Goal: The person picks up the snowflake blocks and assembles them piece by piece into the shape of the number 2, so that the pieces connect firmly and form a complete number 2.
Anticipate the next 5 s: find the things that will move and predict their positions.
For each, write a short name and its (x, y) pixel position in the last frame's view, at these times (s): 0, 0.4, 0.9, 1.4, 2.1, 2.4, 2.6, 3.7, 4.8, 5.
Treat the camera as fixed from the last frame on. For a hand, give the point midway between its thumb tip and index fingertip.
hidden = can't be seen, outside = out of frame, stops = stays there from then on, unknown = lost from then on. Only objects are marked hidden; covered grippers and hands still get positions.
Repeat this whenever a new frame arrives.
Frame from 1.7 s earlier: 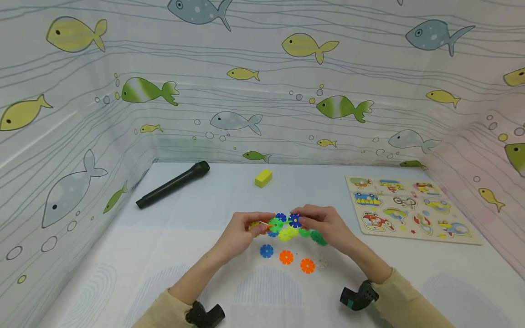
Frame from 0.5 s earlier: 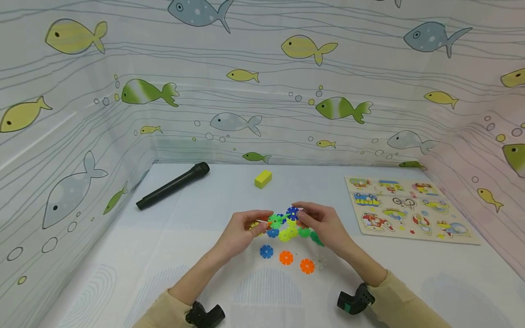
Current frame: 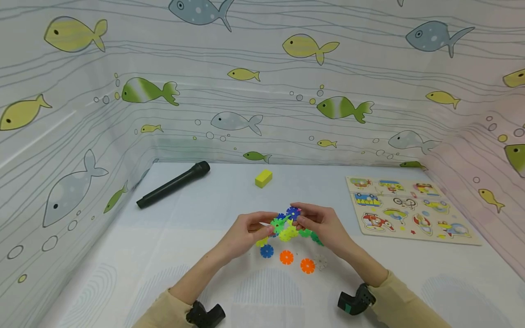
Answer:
chain of colorful snowflake blocks: (278, 226) (275, 233) (270, 237) (265, 232) (263, 230) (263, 229) (263, 229) (265, 230) stops
dark blue snowflake block: (293, 213) (290, 218) (283, 221) (278, 215) (276, 212) (275, 211) (275, 211) (277, 212) (278, 216) (278, 217)
dark green snowflake block: (322, 240) (322, 240) (322, 240) (322, 240) (322, 239) (322, 238) (322, 237) (290, 214) stops
right hand: (289, 214) (286, 217) (282, 221) (305, 222) (314, 236) (314, 239) (314, 238) (285, 221) stops

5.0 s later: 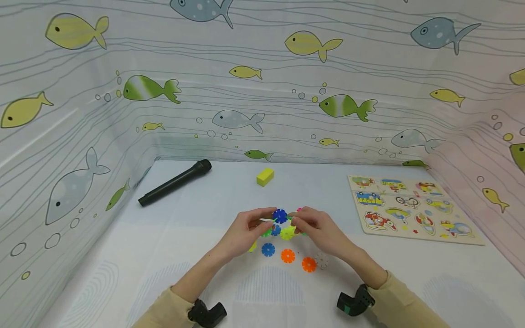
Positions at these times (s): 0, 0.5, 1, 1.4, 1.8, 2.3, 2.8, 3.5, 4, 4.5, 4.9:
dark green snowflake block: (318, 234) (318, 234) (318, 234) (318, 234) (318, 234) (318, 234) (318, 234) (318, 234) (314, 225) (300, 213) (299, 216)
right hand: (285, 223) (285, 224) (284, 227) (284, 226) (284, 226) (303, 217) (311, 230) (312, 238) (307, 227) (295, 213) (296, 216)

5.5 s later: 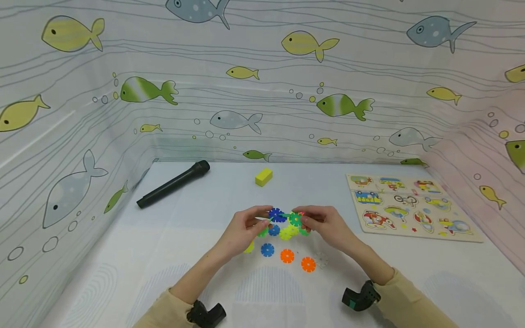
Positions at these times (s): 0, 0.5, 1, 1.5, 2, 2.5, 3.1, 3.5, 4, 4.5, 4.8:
chain of colorful snowflake blocks: (262, 231) (263, 231) (264, 231) (264, 232) (265, 233) (263, 230) (264, 236) (263, 238) (261, 247) stops
dark blue snowflake block: (275, 214) (275, 213) (275, 213) (275, 213) (275, 214) (274, 212) (272, 215) (271, 217) (266, 223) (262, 223) (261, 223)
dark green snowflake block: (295, 219) (295, 216) (296, 214) (295, 215) (295, 216) (293, 214) (292, 215) (291, 216) (286, 221) stops
right hand: (293, 217) (293, 218) (293, 214) (291, 214) (290, 216) (292, 212) (292, 215) (291, 216) (286, 220) (292, 217) (299, 228)

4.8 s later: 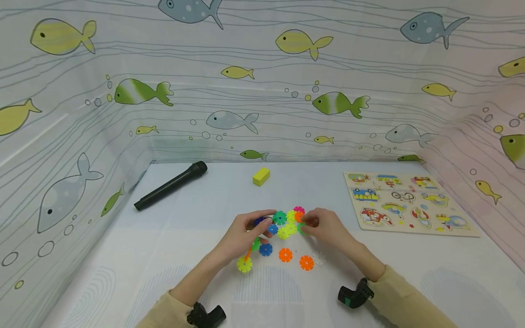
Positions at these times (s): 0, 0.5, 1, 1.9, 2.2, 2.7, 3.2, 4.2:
light green snowflake block: (301, 228) (303, 227) (293, 221) (288, 222) (288, 222) (287, 222) (286, 223) (283, 226)
right hand: (297, 227) (299, 231) (290, 227) (284, 231) stops

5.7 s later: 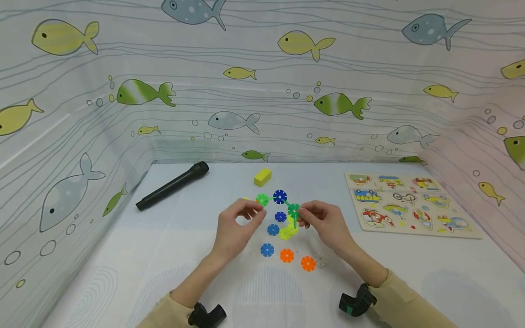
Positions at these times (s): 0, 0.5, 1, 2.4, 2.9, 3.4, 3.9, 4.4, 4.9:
chain of colorful snowflake blocks: (262, 200) (252, 204) (247, 204) (243, 206) stops
dark blue snowflake block: (280, 197) (271, 203) (265, 202) (260, 202) stops
dark green snowflake block: (287, 204) (277, 212) (272, 210) stops
dark green snowflake block: (294, 210) (282, 220) (279, 218) stops
light green snowflake block: (295, 221) (284, 227) hidden hidden hidden hidden hidden hidden hidden
neon yellow snowflake block: (292, 231) (292, 231) (292, 231) (293, 228) (286, 231) (279, 239) stops
left hand: (260, 211) (281, 229) (277, 227) stops
right hand: (294, 213) (283, 223) (289, 228) (291, 234) (281, 235) (275, 243) stops

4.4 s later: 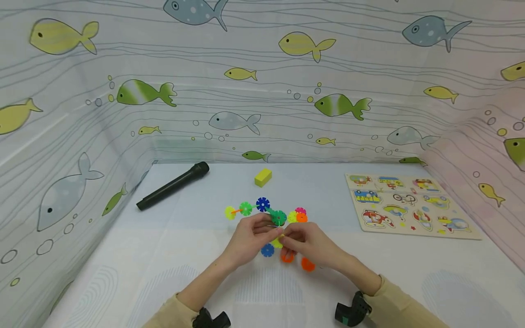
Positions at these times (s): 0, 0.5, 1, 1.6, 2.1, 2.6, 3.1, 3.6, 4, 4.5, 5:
dark blue snowflake block: (262, 204) (260, 203) (260, 202) (260, 201) (255, 200) stops
dark green snowflake block: (271, 211) (268, 210) (268, 210) (268, 209) (264, 205) stops
dark green snowflake block: (279, 218) (277, 217) (277, 216) (277, 215) (272, 211) stops
neon yellow snowflake block: (277, 241) (277, 239) (277, 239) (278, 238) (278, 231) (281, 231) (279, 231) (276, 227) (276, 228) (277, 227) (281, 228)
left hand: (276, 227) (275, 226) (275, 225) (275, 224) (271, 220) (273, 222) (272, 220) stops
right hand: (274, 245) (274, 243) (273, 240) (274, 237) (279, 232) (279, 231) (278, 230) (279, 242) (282, 248) (277, 239) (275, 242)

